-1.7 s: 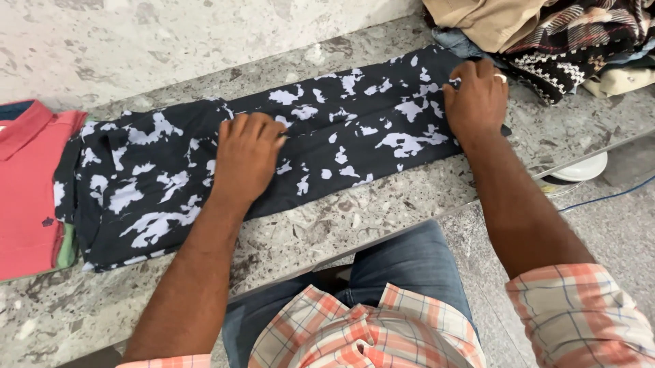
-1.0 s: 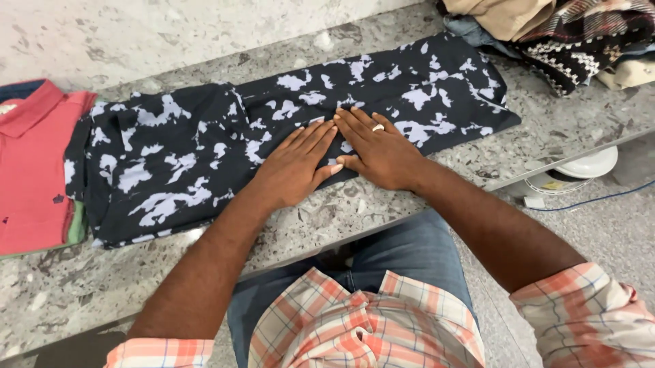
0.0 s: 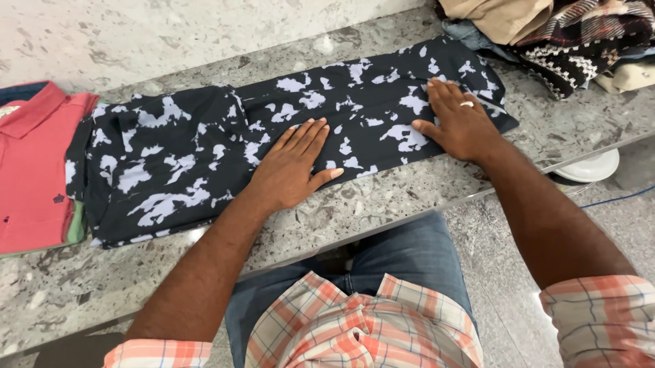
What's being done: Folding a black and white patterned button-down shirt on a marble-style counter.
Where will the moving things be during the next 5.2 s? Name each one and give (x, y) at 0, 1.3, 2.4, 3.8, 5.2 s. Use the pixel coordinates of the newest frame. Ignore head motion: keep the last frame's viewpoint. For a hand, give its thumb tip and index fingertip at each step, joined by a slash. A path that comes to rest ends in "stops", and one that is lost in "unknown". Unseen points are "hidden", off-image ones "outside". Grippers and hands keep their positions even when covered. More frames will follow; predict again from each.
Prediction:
black and white patterned shirt: (295, 138) (295, 138) (295, 138) (295, 138) (273, 140)
left hand: (337, 173)/(323, 127) (328, 174)/(307, 126) (182, 205)/(149, 178) (185, 230)/(163, 191) (88, 252)/(82, 221)
right hand: (416, 122)/(432, 84) (333, 156)/(337, 114) (336, 157)/(338, 116) (376, 148)/(377, 103) (261, 165)/(254, 158)

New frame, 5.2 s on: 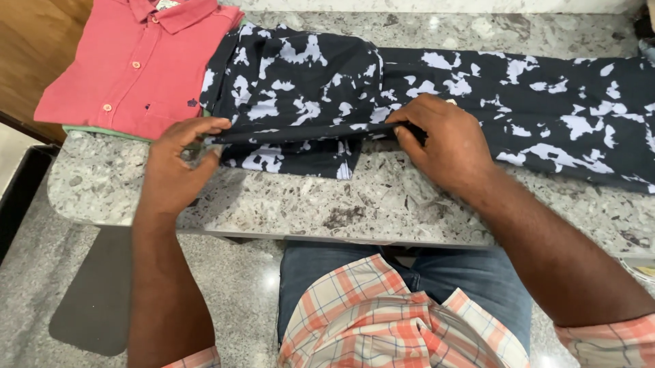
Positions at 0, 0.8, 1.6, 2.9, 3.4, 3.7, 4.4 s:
black and white patterned shirt: (435, 112) (436, 122) (447, 124) (447, 132) (447, 132) (447, 132) (451, 122)
left hand: (218, 154)/(224, 124) (234, 163)/(239, 147) (340, 185)/(360, 171) (393, 178)/(399, 127) (369, 182)/(363, 123) (290, 152)/(270, 106) (297, 57)/(275, 66)
right hand: (399, 132)/(394, 123) (403, 177)/(398, 166) (466, 197)/(452, 175) (559, 154)/(601, 116) (576, 177)/(594, 152) (587, 158)/(625, 141) (381, 68)/(398, 50)

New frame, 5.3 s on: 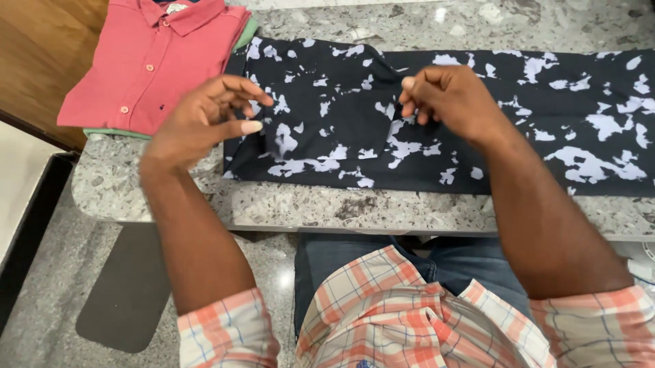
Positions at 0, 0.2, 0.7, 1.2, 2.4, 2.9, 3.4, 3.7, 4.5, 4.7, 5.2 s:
black and white patterned shirt: (450, 123) (448, 126) (446, 130) (445, 130) (443, 121) (445, 124) (445, 124) (445, 124) (437, 115) (436, 119) (434, 127)
left hand: (257, 136)/(258, 101) (253, 106)/(254, 104) (265, 120)/(247, 107) (258, 148)/(246, 131) (262, 86)/(248, 94) (321, 116)/(323, 96) (346, 149)/(316, 98) (341, 149)/(306, 98) (322, 34)/(319, 15) (321, 38)/(320, 13) (314, 54)/(309, 34)
right hand: (407, 79)/(405, 102) (389, 118)/(399, 120) (370, 147)/(369, 131) (367, 172)/(365, 158) (397, 108)/(394, 99) (371, 120)/(361, 97) (366, 167)/(370, 107) (399, 156)/(408, 98) (417, 52)/(421, 29) (473, 55)/(475, 35) (633, 75)/(639, 57)

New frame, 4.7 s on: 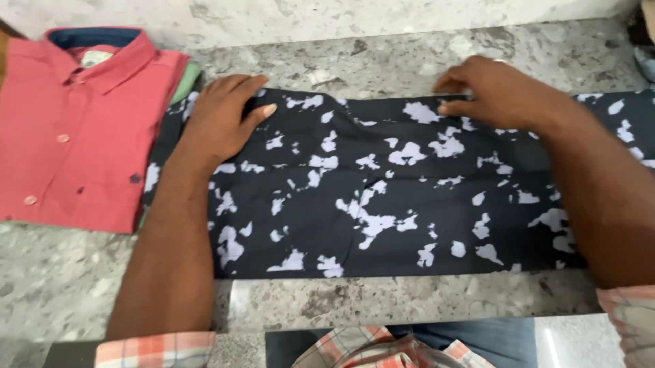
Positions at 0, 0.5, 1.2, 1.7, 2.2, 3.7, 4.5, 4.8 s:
black and white patterned shirt: (409, 186) (407, 185) (415, 147) (398, 188) (389, 187) (403, 184) stops
left hand: (269, 107)/(265, 78) (264, 120)/(255, 96) (223, 100)/(212, 80) (243, 263)/(252, 232) (238, 125)/(208, 135) (261, 170)/(251, 148) (274, 179)/(273, 175) (273, 167)/(268, 159)
right hand: (442, 113)/(441, 88) (603, 121)/(606, 100) outside (637, 196)/(628, 180) (392, 154)/(395, 140) (386, 156)/(384, 143) (369, 154)/(373, 147) (362, 168)/(368, 158)

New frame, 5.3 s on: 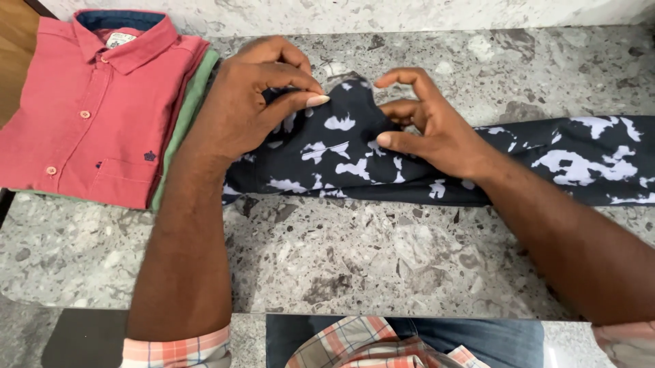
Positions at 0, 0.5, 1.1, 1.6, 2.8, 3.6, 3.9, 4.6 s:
black and white patterned shirt: (425, 166) (419, 133) (438, 140) (425, 167) (421, 172) (430, 167) (437, 165) (445, 160)
left hand: (317, 104)/(316, 93) (190, 53)/(208, 46) (289, 152)/(272, 82) (230, 82)/(214, 68) (257, 127)/(267, 117) (258, 122)/(260, 70) (248, 75)/(239, 80) (243, 90)/(233, 87)
right hand: (379, 139)/(380, 89) (387, 49)/outside (403, 110)/(408, 67) (421, 150)/(419, 106) (363, 195)/(351, 137) (318, 63)/(314, 52) (339, 73)/(339, 33) (416, 174)/(364, 157)

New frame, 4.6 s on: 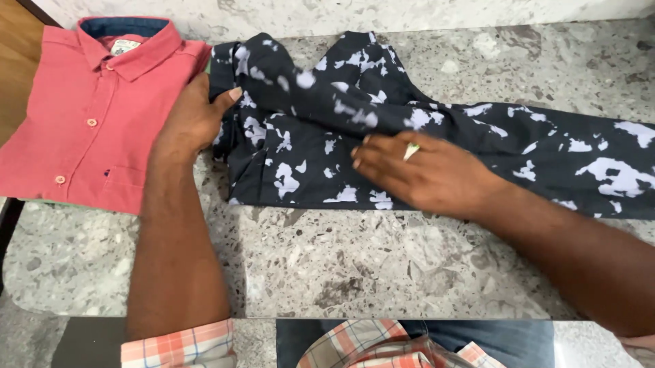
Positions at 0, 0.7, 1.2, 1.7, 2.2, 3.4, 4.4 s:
black and white patterned shirt: (440, 153) (454, 170) (454, 170) (451, 182) (453, 166) (447, 186) (449, 183)
left hand: (238, 91)/(228, 87) (196, 73)/(171, 35) (413, 218)/(399, 212) (410, 233)/(451, 222) (419, 250)/(466, 247) (375, 269)/(392, 198) (294, 79)/(275, 76)
right hand: (412, 169)/(360, 154) (373, 208)/(349, 168) (461, 191)/(445, 182) (485, 136)/(483, 120) (531, 52)/(536, 41) (501, 179)/(530, 123) (350, 290)/(328, 240)

